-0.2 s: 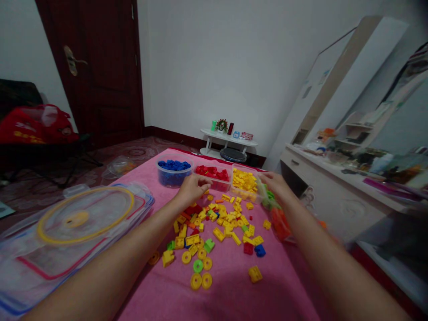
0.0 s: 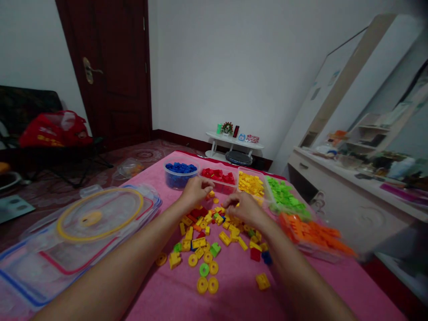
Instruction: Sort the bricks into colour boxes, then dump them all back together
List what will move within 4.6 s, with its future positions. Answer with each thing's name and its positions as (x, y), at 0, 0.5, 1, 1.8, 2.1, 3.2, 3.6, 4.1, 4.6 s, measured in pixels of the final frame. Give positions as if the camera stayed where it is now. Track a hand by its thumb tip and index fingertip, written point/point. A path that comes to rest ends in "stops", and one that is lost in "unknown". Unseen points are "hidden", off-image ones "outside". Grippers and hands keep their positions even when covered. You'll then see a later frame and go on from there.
green square brick: (215, 249) (215, 249) (215, 249) (215, 249) (215, 249) hidden hidden (215, 225) (222, 221)
small green brick: (178, 247) (178, 247) (178, 247) (178, 247) (178, 247) (178, 247) (175, 251) (212, 215) (219, 211)
left hand: (211, 188)/(214, 188) (186, 213)/(188, 211) (216, 182)/(220, 189) (200, 245)/(206, 238) (210, 206)/(209, 208) (213, 180)/(209, 184) stops
right hand: (230, 208)/(225, 207) (221, 215)/(215, 211) (255, 200)/(255, 205) (253, 230)/(255, 229) (246, 204)/(248, 203) (186, 242)/(181, 250) (183, 248)/(178, 255) (209, 223)/(202, 224) (204, 267)/(200, 263)

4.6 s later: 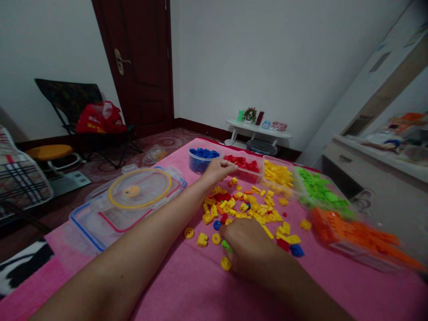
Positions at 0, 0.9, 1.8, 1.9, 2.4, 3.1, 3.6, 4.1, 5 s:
green square brick: (250, 207) (260, 203) hidden hidden hidden hidden hidden hidden hidden
green round brick: (226, 245) (246, 180) hidden hidden hidden hidden hidden hidden hidden
small green brick: (246, 197) (255, 194) hidden hidden hidden hidden hidden hidden hidden
left hand: (242, 168)/(235, 172) (245, 159)/(264, 167) (224, 166)/(227, 164) (222, 165)/(225, 164) (219, 166)/(222, 164) (219, 168)/(224, 167) (220, 169)/(223, 167) (220, 168)/(224, 167) (225, 169)/(228, 168)
right hand: (230, 247)/(226, 244) (269, 178)/(255, 184) (335, 161)/(324, 165) (307, 163)/(305, 163) (215, 228)/(218, 221) (255, 204)/(250, 203) (256, 203)/(255, 203) (221, 228)/(219, 227) (303, 256)/(302, 259)

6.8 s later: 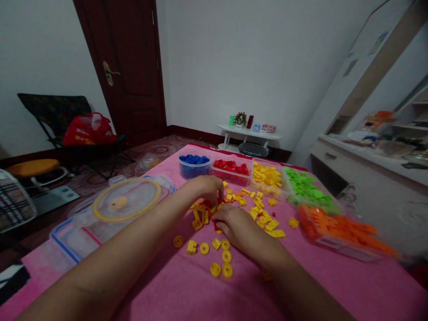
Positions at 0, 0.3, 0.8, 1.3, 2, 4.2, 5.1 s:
handful of red bricks: hidden (222, 230) (241, 201) hidden hidden hidden hidden
left hand: (215, 205)/(223, 202) (214, 202)/(220, 201) (244, 184)/(245, 180) (254, 193)/(263, 188) (231, 203)/(233, 200) (227, 195)/(229, 197) (228, 195)/(229, 197)
right hand: (219, 225)/(212, 227) (222, 233)/(220, 228) (242, 190)/(240, 192) unknown

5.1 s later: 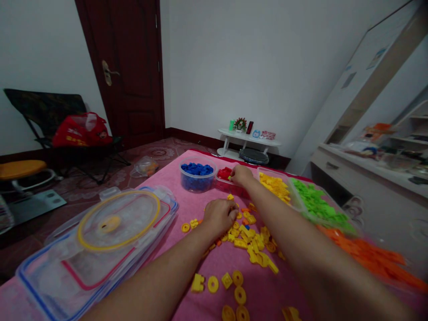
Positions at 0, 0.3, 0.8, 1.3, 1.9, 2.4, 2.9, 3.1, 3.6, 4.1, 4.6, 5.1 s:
handful of yellow bricks: hidden hidden hidden hidden hidden hidden hidden hidden hidden hidden (252, 230) (259, 214)
left hand: (235, 212)/(236, 213) (234, 213)/(237, 214) (235, 212)/(237, 213) (236, 212)/(237, 213) (236, 212)/(237, 212) (258, 215)/(260, 207) (250, 205)/(251, 192) (246, 199)/(246, 189) (232, 209)/(233, 196) (232, 213)/(231, 209) (228, 231)/(235, 225) (240, 213)/(239, 209)
right hand: (232, 180)/(231, 178) (233, 180)/(232, 177) (248, 177)/(252, 173) (317, 191)/(316, 187) (298, 186)/(298, 184) (265, 207)/(263, 202) (277, 204)/(272, 191) (243, 213)/(238, 200) (249, 192)/(246, 188) (256, 223)/(252, 220) (251, 238)/(243, 229) (265, 200)/(256, 202)

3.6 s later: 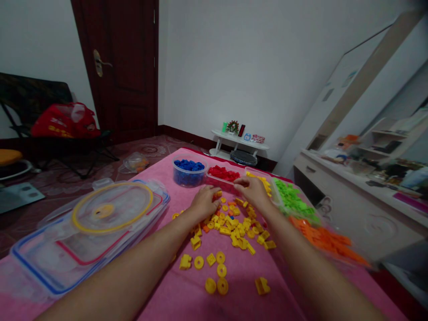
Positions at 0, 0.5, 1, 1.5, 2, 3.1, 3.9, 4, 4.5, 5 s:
handful of yellow bricks: hidden hidden (235, 220) (242, 205) (244, 205) hidden hidden hidden hidden hidden
handful of orange bricks: hidden hidden hidden hidden hidden hidden (236, 203) (237, 201) (271, 193) hidden
left hand: (219, 202)/(221, 192) (219, 205)/(219, 202) (215, 221)/(221, 216) (226, 204)/(226, 201) (238, 191)/(240, 188) (212, 212)/(219, 209) (225, 201)/(225, 197) (233, 192)/(235, 186) (236, 191)/(239, 189) (215, 197)/(217, 198)
right hand: (235, 187)/(233, 184) (240, 215)/(237, 212) (234, 226)/(228, 219) (247, 193)/(240, 195) (248, 190)/(239, 197) (240, 205)/(233, 199) (235, 206)/(232, 203) (238, 196)/(235, 196) (268, 183)/(266, 185) (302, 189)/(297, 196)

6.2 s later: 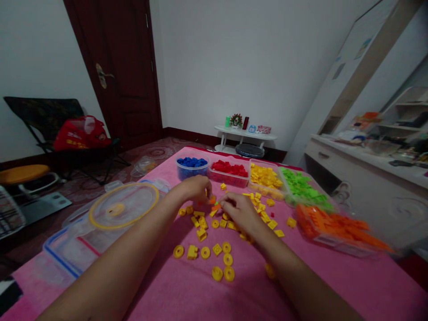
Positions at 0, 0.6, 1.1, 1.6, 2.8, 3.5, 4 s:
small orange brick: (212, 201) hidden hidden hidden (253, 190) (262, 185) (265, 183)
left hand: (206, 202)/(209, 201) (219, 208)/(222, 210) (223, 217)/(228, 217) (234, 195)/(233, 196) (235, 187)/(241, 191) (231, 213)/(237, 214) (227, 229)/(235, 225)
right hand: (223, 204)/(220, 207) (251, 183)/(252, 189) (277, 216)/(272, 215) (265, 213)/(264, 213) (244, 191)/(241, 188) (250, 184)/(248, 188) (253, 183)/(250, 186)

